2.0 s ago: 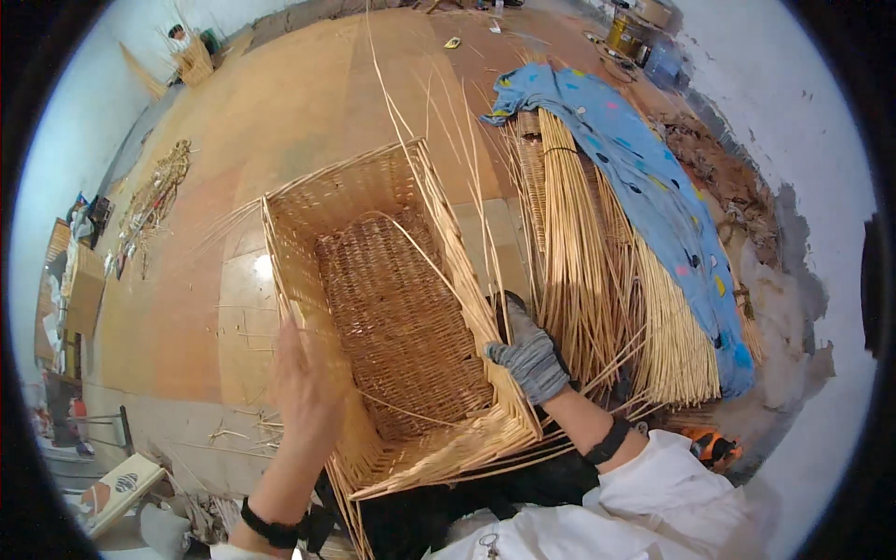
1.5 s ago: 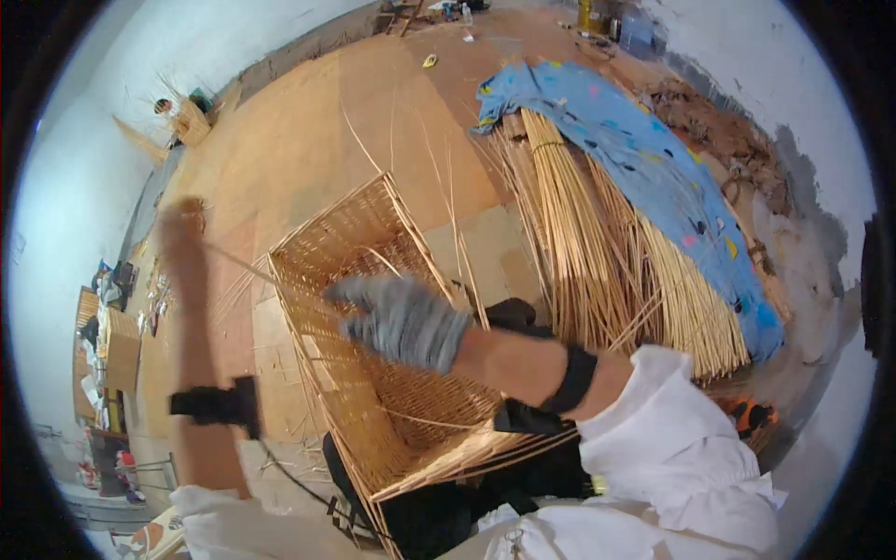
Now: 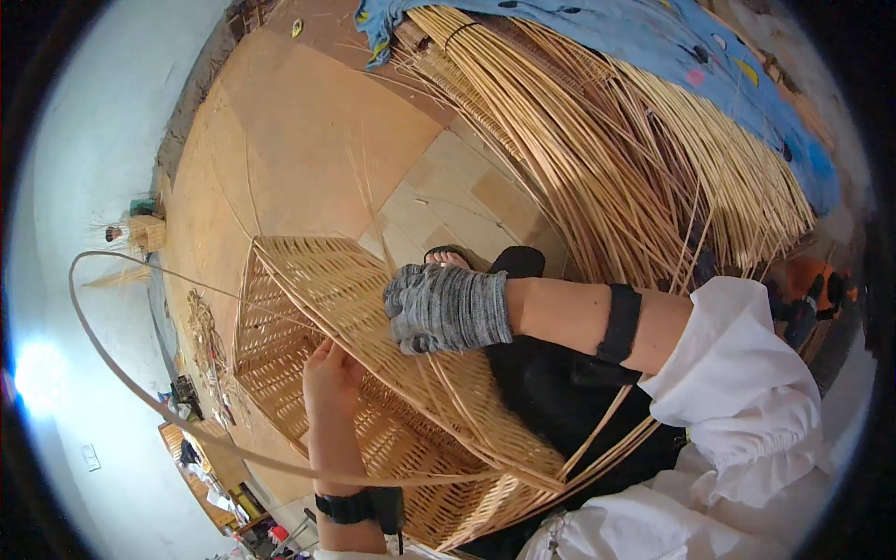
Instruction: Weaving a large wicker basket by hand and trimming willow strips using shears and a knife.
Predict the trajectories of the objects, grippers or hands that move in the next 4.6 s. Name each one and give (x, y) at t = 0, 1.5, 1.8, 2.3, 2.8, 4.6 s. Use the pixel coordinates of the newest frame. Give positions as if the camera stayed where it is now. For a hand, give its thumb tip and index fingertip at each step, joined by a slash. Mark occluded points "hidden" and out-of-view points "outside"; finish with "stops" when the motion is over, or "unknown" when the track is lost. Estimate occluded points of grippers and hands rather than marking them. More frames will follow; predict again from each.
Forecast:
large rectangular wicker basket: (385, 385) (365, 404) (362, 405) (351, 449) (351, 449) (364, 394)
left hand: (339, 334)/(347, 325) (363, 360)/(364, 351) (407, 350)/(410, 348) (409, 484)/(411, 448) (383, 468)/(408, 463) (494, 381)/(489, 361)
right hand: (415, 344)/(414, 333) (465, 358)/(473, 346) (678, 192)/(680, 184) (541, 343)/(523, 325) (550, 316)/(528, 275) (520, 411)/(535, 383)

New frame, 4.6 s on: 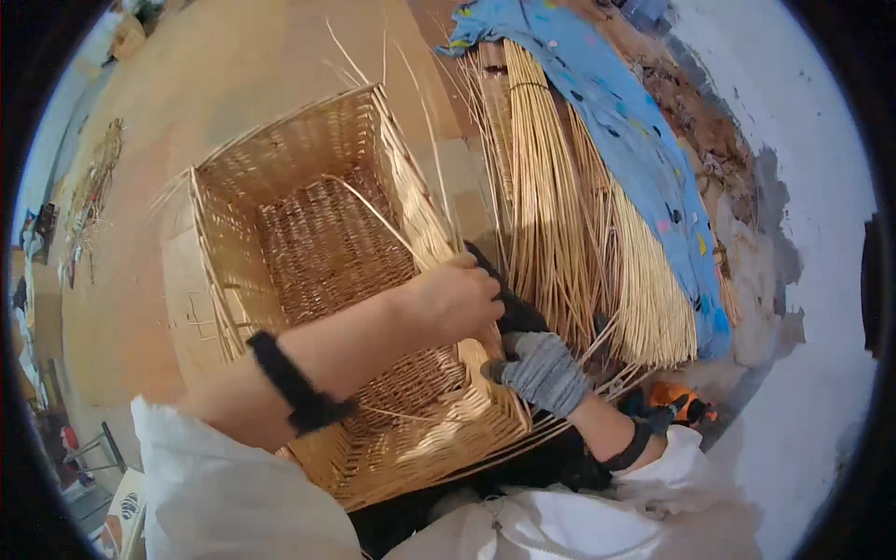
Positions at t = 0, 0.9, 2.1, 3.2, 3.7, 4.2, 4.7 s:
large rectangular wicker basket: (357, 287) (328, 320) (353, 351) (353, 325) (356, 317) (352, 278) (324, 259)
left hand: (481, 333)/(481, 314) (302, 420)/(283, 398) (490, 457)/(476, 445) (473, 457)/(465, 430) (396, 298)/(404, 280) (381, 285)/(363, 261) (341, 259)/(326, 238)
right hand: (487, 369)/(501, 352) (460, 382)/(468, 345) (557, 425)/(549, 423) (483, 370)/(481, 354) (478, 396)/(478, 365) (568, 455)/(564, 448) (576, 431)/(580, 428)

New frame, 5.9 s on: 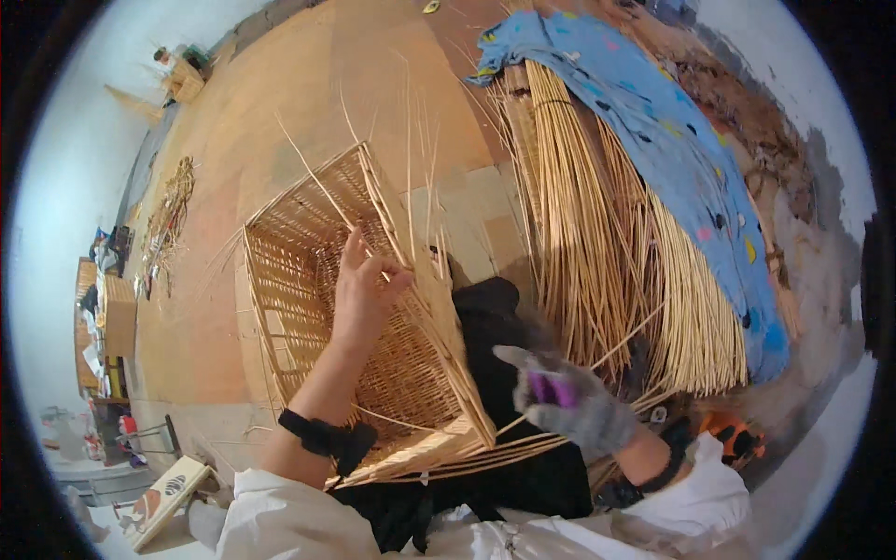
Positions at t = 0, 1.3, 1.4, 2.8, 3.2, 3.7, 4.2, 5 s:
purple-handled shears: (546, 381) (491, 239) (495, 239) (486, 210) (479, 218) (481, 217) (474, 227) (470, 196)
bunch of thin willow offcuts: hidden (370, 205) (376, 220) (297, 159) (336, 158) (359, 135) (349, 137) (352, 124)
left hand: (403, 276)/(385, 257) (388, 247)/(394, 239) (398, 255)/(407, 246) (332, 186)/(325, 177) (358, 179)/(373, 174) (380, 157)/(385, 152) (373, 155)/(379, 150) (368, 141)/(375, 142)
right hand: (530, 417)/(515, 379) (464, 286)/(477, 277) (463, 286)/(476, 279) (459, 246)/(477, 237) (442, 247)/(453, 249) (445, 232)/(466, 218) (470, 228)/(484, 213) (452, 203)/(462, 185)

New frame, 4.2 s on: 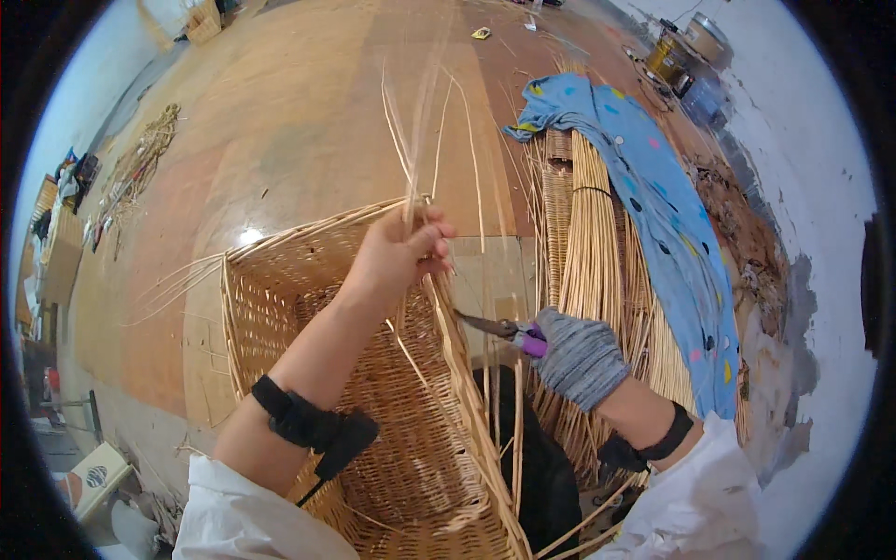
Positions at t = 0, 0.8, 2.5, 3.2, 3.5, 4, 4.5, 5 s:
large rectangular wicker basket: (378, 399) (378, 399) (392, 398) (365, 410) (365, 412) (363, 404) (355, 405) (348, 404)
purple-handled shears: (514, 333) (517, 297) (583, 408) (574, 423) stops
bunch of thin willow offcuts: (413, 189) (413, 165) hidden hidden hidden hidden hidden hidden
left hand: (441, 229)/(446, 220) (430, 199)/(433, 200) outside outside/(487, 552) (495, 557)/(479, 559) outside (432, 475)/(464, 455) (441, 463)/(463, 458)
right hand: (527, 349)/(546, 335) (514, 315)/(528, 295) (541, 470)/(531, 450) (597, 510)/(593, 504) (585, 524)/(580, 522) (517, 481)/(515, 464) (489, 509)/(488, 480) (493, 509)/(483, 485)

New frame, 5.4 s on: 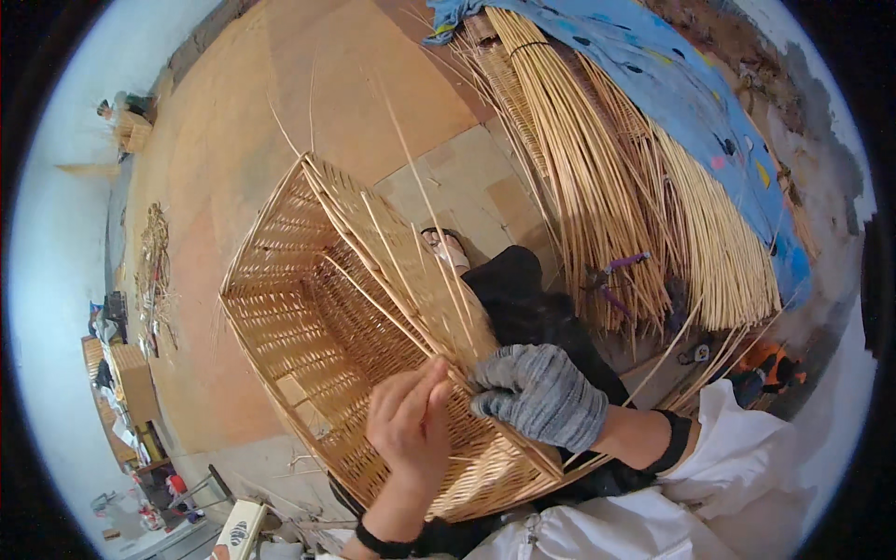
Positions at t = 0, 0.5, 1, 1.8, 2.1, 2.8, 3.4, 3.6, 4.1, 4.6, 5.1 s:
large rectangular wicker basket: (371, 350) (367, 343) (363, 334) (366, 327) (369, 344) (363, 356) (360, 341) (354, 333) (355, 325) (365, 327) (354, 326)
left hand: (443, 381)/(435, 369) (438, 391)/(429, 372) (441, 391)/(437, 370) (462, 364)/(444, 338) (460, 361)/(446, 337) (418, 369)/(422, 326) (376, 309)/(384, 278) (390, 316)/(402, 287) (399, 325)/(387, 321) (409, 320)/(403, 303) (387, 336)/(388, 319)
right hand: (478, 402)/(479, 380) (484, 407)/(478, 390) (473, 414)/(469, 395) (464, 397)/(484, 340) (460, 389)/(483, 330) (463, 341)/(468, 325) (449, 387)/(452, 322) (449, 387)/(445, 328) (453, 373)/(440, 328) (437, 348)/(424, 328) (434, 367)/(415, 327)

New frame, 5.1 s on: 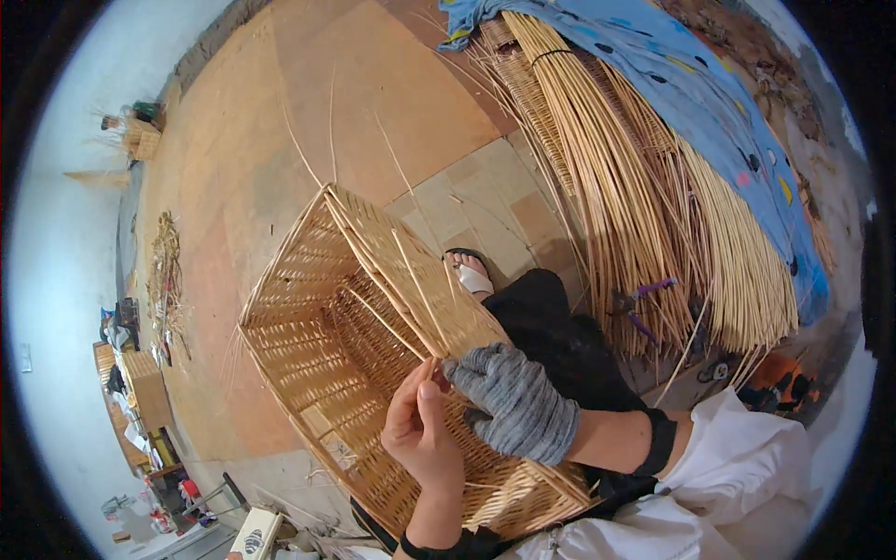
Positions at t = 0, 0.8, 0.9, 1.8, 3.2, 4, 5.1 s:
left hand: (424, 382)/(423, 362) (443, 359)/(430, 333) (446, 360)/(431, 333) (413, 356)/(436, 313) (395, 315)/(401, 292) (396, 318)/(396, 308) (392, 319)/(400, 307)
right hand: (471, 410)/(452, 371) (467, 395)/(464, 379) (468, 396)/(465, 379) (470, 317)/(474, 309) (456, 370)/(448, 317) (436, 358)/(425, 317) (433, 357)/(413, 317)

